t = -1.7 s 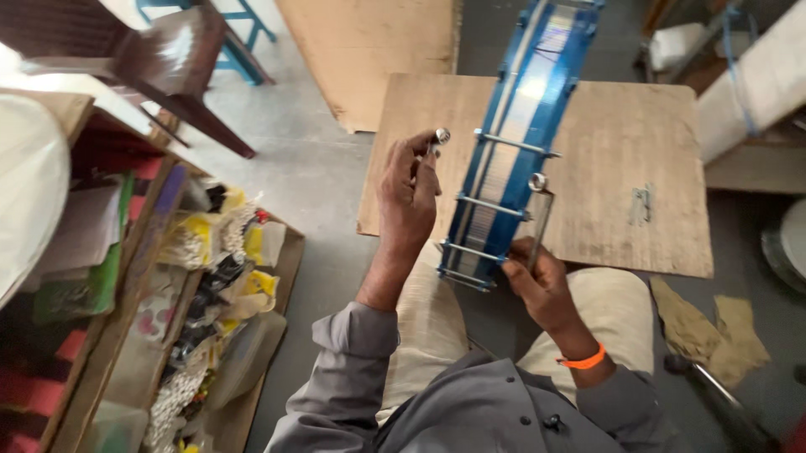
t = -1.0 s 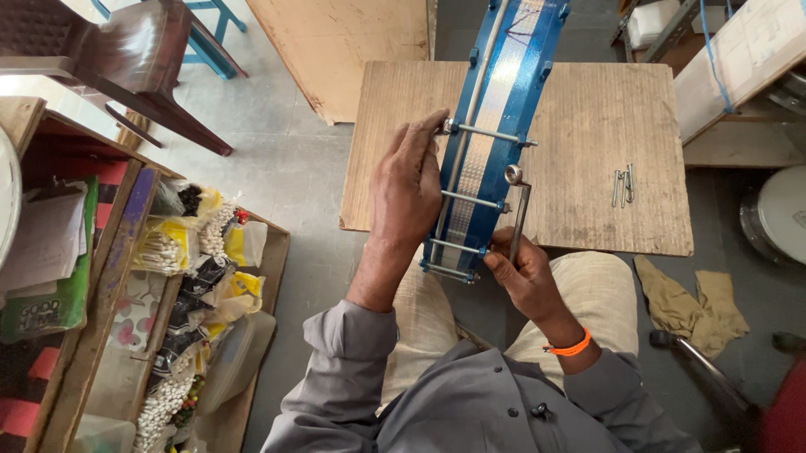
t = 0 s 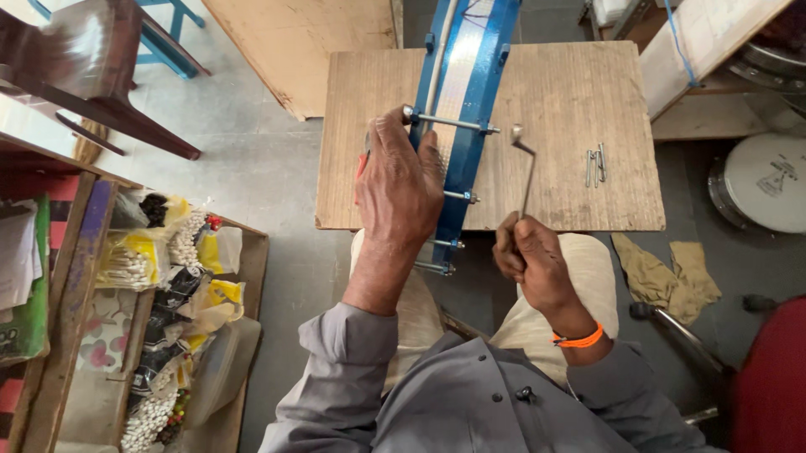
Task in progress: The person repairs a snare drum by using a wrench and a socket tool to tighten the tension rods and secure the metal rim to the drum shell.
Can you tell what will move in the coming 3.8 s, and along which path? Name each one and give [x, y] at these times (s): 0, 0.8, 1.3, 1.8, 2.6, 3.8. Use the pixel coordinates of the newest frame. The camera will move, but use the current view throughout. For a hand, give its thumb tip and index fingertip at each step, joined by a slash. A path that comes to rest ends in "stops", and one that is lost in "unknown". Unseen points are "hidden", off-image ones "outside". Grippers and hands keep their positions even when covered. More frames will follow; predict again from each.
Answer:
long offset ring wrench: [526, 199] [506, 189] [514, 134] [695, 20] [551, 213] [512, 192]
right hand: [527, 225]/[504, 247] [478, 225]/[477, 216] [500, 115]/[503, 114] outside [566, 207]/[533, 216] [517, 196]/[494, 219]

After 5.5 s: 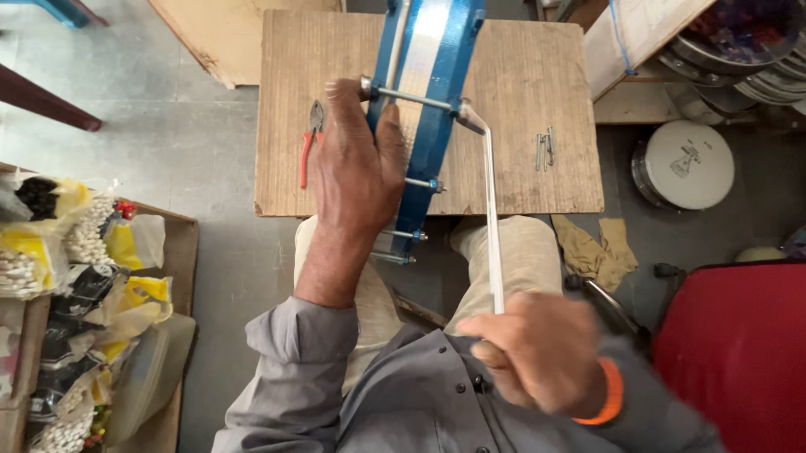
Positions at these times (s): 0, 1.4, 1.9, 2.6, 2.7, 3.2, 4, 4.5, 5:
blue snare drum: [417, 107] [417, 98] [409, 94] [422, 95] stops
long offset ring wrench: [492, 220] [525, 146] [452, 204] [516, 23] [512, 30] [486, 166] [498, 172] [486, 166] [483, 163]
steel socket wrench: [361, 109] [363, 108] [356, 101] [369, 106] [365, 106] [364, 102] [364, 91] stops
left hand: [390, 111]/[363, 88] [391, 109]/[368, 88] [383, 100]/[361, 85] [395, 107]/[373, 86] [392, 109]/[370, 89] [393, 104]/[370, 84] [395, 96]/[371, 76] stops
right hand: [474, 341]/[472, 318] [552, 170]/[561, 144] [451, 311]/[437, 307] outside [548, 0]/outside [478, 230]/[468, 234] [480, 199]/[482, 184] [499, 167]/[476, 179] [500, 161]/[475, 181]

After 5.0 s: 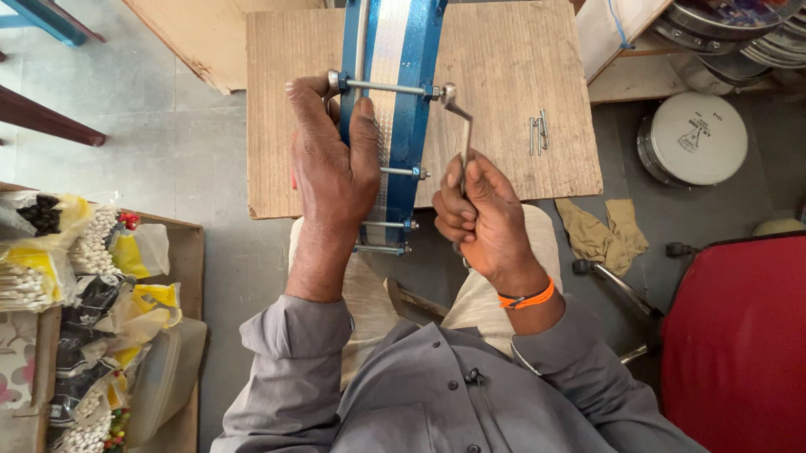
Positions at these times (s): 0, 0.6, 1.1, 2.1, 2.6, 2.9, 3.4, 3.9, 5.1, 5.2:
blue snare drum: [388, 98] [397, 101] [384, 101] [364, 74] [374, 87] [372, 97] [372, 99] stops
long offset ring wrench: [463, 164] [460, 139] [527, 54] [459, 153] stops
steel socket wrench: [332, 104] [340, 107] [327, 104] [303, 98] [314, 108] [320, 108] [324, 110] stops
left hand: [361, 100]/[333, 82] [365, 108]/[338, 85] [358, 104]/[330, 85] [332, 99]/[301, 79] [342, 109]/[309, 86] [343, 115]/[314, 89] [350, 115]/[320, 88] stops
right hand: [478, 162]/[455, 184] [431, 160]/[428, 165] [580, 97]/[559, 33] [458, 151]/[456, 142] [454, 99]/[453, 99] [430, 89]/[429, 94] [423, 109]/[438, 89] [416, 112]/[432, 96] [437, 91]/[441, 90] [432, 84]/[437, 106]

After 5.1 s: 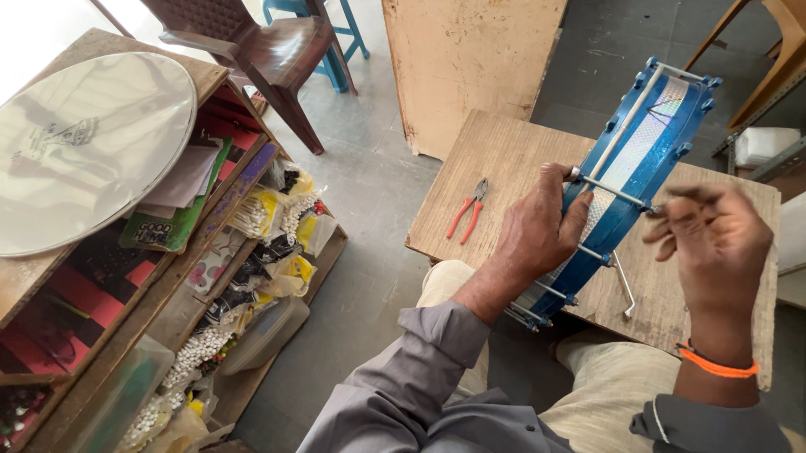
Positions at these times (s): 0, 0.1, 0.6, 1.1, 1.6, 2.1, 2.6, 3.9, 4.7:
blue snare drum: [612, 195] [612, 194] [613, 192] [610, 191] [601, 190] [603, 192] [593, 194] [613, 197] [608, 193]
long offset ring wrench: [623, 277] [623, 277] [623, 277] [623, 277] [623, 277] [623, 277] [623, 277] [635, 282] [742, 231]
steel socket wrench: [567, 187] [567, 186] [566, 184] [563, 183] [534, 173] [533, 184] [532, 201] [569, 210] [545, 174]
left hand: [586, 196]/[570, 175] [586, 194]/[570, 173] [586, 194]/[568, 172] [583, 192]/[565, 170] [567, 167]/[575, 162] [568, 173]/[575, 171] [566, 199]/[551, 179] [589, 196]/[574, 171] [579, 169]/[571, 149]
right hand: [666, 204]/[665, 205] [659, 199]/[651, 217] [666, 199]/[658, 205] [654, 203]/[657, 206] [641, 211]/[649, 212] [644, 211]/[647, 213] [703, 331]/[701, 335] [628, 296]/[626, 297] [685, 269]/[646, 268]

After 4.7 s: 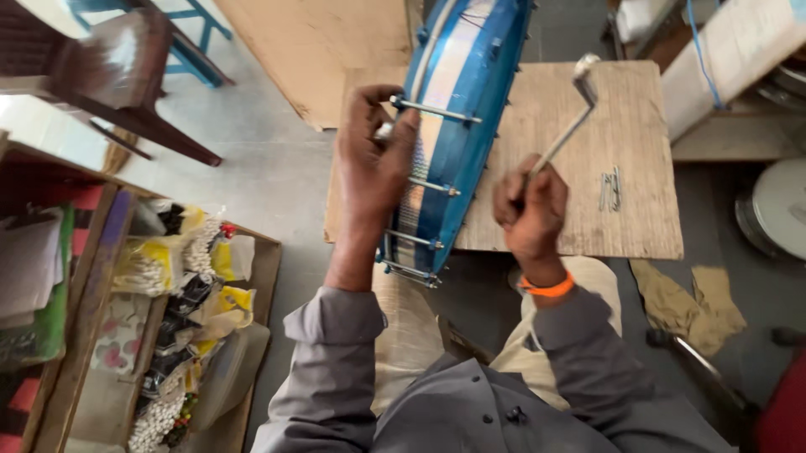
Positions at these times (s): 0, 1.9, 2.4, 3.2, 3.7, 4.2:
blue snare drum: [451, 132] [470, 202] [477, 166] [490, 100] [489, 117] [485, 122]
steel socket wrench: [383, 135] [457, 152] hidden hidden [453, 107] [454, 108]
left hand: [413, 117]/[398, 97] [467, 159]/[449, 142] unknown

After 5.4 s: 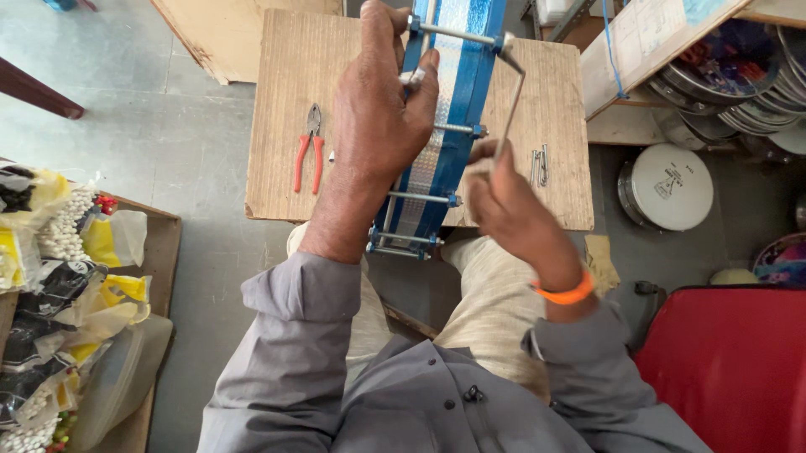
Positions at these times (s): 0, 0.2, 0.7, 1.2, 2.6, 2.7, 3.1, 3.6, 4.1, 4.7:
blue snare drum: [438, 107] [426, 100] [417, 79] [427, 80] [419, 103] [420, 104] [421, 99] [423, 100] [422, 96] [424, 93]
long offset ring wrench: [510, 120] [496, 113] [480, 101] [445, 149] [453, 145] [450, 149] [447, 145] [445, 150] [439, 151] [480, 192]
steel socket wrench: [408, 81] [394, 70] [386, 79] [357, 117] [303, 279] [306, 277] [295, 183] [335, 110] [356, 104] [355, 99]
left hand: [431, 54]/[404, 15] [421, 49]/[394, 12] [405, 61]/[376, 19] [394, 90]/[368, 57] [299, 212]/[307, 195] [301, 209]/[307, 189] [296, 136]/[295, 115] [352, 87]/[365, 69] [394, 104]/[360, 77] [386, 95]/[361, 77]
right hand: [472, 179]/[474, 161] [461, 164]/[465, 143] [456, 126]/[451, 104] [432, 177]/[423, 192] [407, 201]/[407, 184] [406, 204]/[405, 182] [406, 201]/[400, 174] [404, 201]/[398, 175] [400, 202]/[397, 175] [492, 217]/[467, 247]

